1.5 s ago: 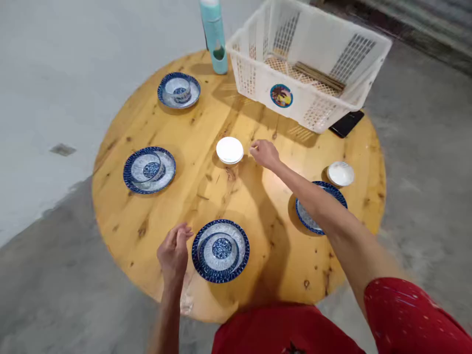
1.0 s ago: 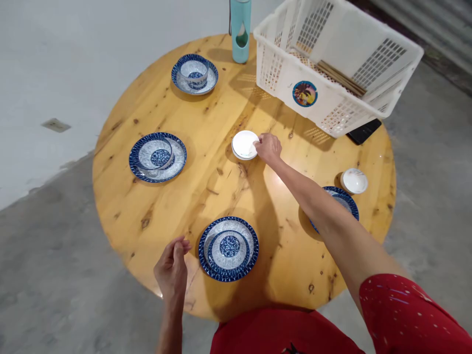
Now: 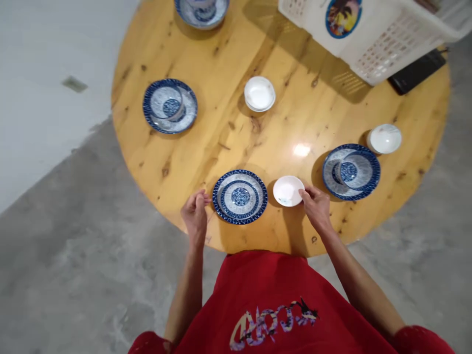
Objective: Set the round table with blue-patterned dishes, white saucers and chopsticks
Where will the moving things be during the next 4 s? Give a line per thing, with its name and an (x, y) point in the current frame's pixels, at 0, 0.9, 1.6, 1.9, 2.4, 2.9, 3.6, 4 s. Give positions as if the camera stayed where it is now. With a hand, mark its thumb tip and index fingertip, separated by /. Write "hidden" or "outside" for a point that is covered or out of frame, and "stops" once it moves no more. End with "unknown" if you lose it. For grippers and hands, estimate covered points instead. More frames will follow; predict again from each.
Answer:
white saucer with green motif: (288, 191) (285, 198) (285, 193) (285, 194) (285, 194) (285, 194) (284, 196) (283, 199)
right hand: (300, 190)/(297, 193) (299, 199)/(295, 199) (297, 195)/(293, 195) (297, 196)/(293, 194) (296, 198)/(293, 194) (296, 199)/(293, 195) (296, 199)/(293, 196) (296, 153)/(294, 154)

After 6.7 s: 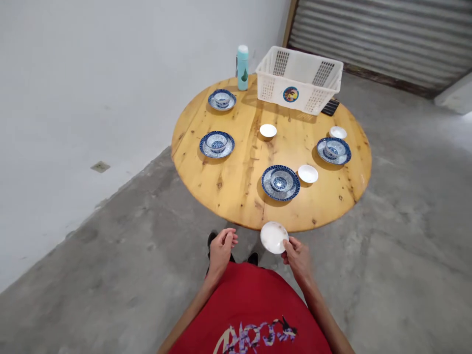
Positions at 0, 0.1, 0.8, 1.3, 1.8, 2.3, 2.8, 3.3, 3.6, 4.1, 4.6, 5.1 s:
white saucer with pink motif: (274, 237) (266, 235) (196, 207) (225, 169) (233, 160) (234, 159) (232, 153) stops
white saucer: (268, 131) (268, 131) (268, 131) (268, 131) (268, 131) (268, 131) (268, 131) (268, 131) (258, 128) (216, 121) stops
left hand: (231, 234)/(235, 234) (226, 231)/(230, 231) (138, 201)/(146, 202) (141, 179)/(147, 182) (153, 148)/(156, 151) (172, 134)/(175, 138) (179, 121)/(181, 126) (171, 120)/(174, 126) (173, 123)/(175, 129) stops
right hand: (283, 241)/(280, 245) (276, 239)/(273, 243) (208, 214)/(206, 218) (233, 179)/(231, 180) (238, 170)/(239, 172) (239, 170)/(243, 174) (251, 157)/(254, 162) (267, 136)/(264, 137) (258, 133)/(258, 131) (221, 124)/(219, 124) stops

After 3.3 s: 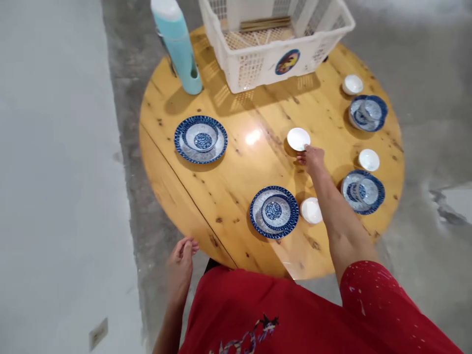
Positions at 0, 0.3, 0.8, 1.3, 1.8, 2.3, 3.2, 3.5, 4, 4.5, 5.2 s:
white saucer: (299, 139) (290, 143) (228, 175) (226, 176) (224, 175) stops
left hand: (190, 241)/(193, 239) (194, 240)/(197, 239) (191, 241)/(196, 239) (190, 242)/(195, 240) (191, 243)/(196, 240) (190, 243)/(196, 240) (193, 244)/(196, 241) (209, 239)/(212, 236) (227, 249)/(228, 244) stops
right hand: (304, 146)/(301, 149) (294, 150)/(294, 149) (241, 174)/(237, 175) (238, 178)/(234, 178) (236, 178)/(232, 176) (236, 178)/(232, 177) (314, 167)/(310, 162) (345, 219)/(340, 216) (319, 216)/(316, 215) (318, 219)/(314, 215) (319, 220)/(315, 216)

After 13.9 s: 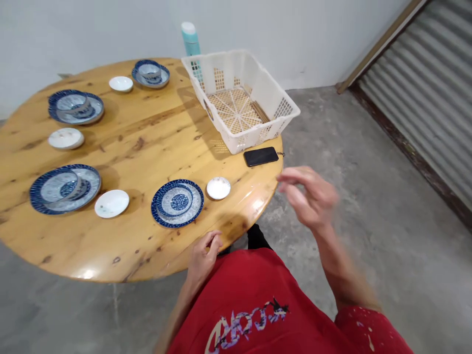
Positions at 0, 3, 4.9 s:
left hand: (219, 237)/(222, 236) (227, 211)/(222, 218) (231, 219)/(231, 217)

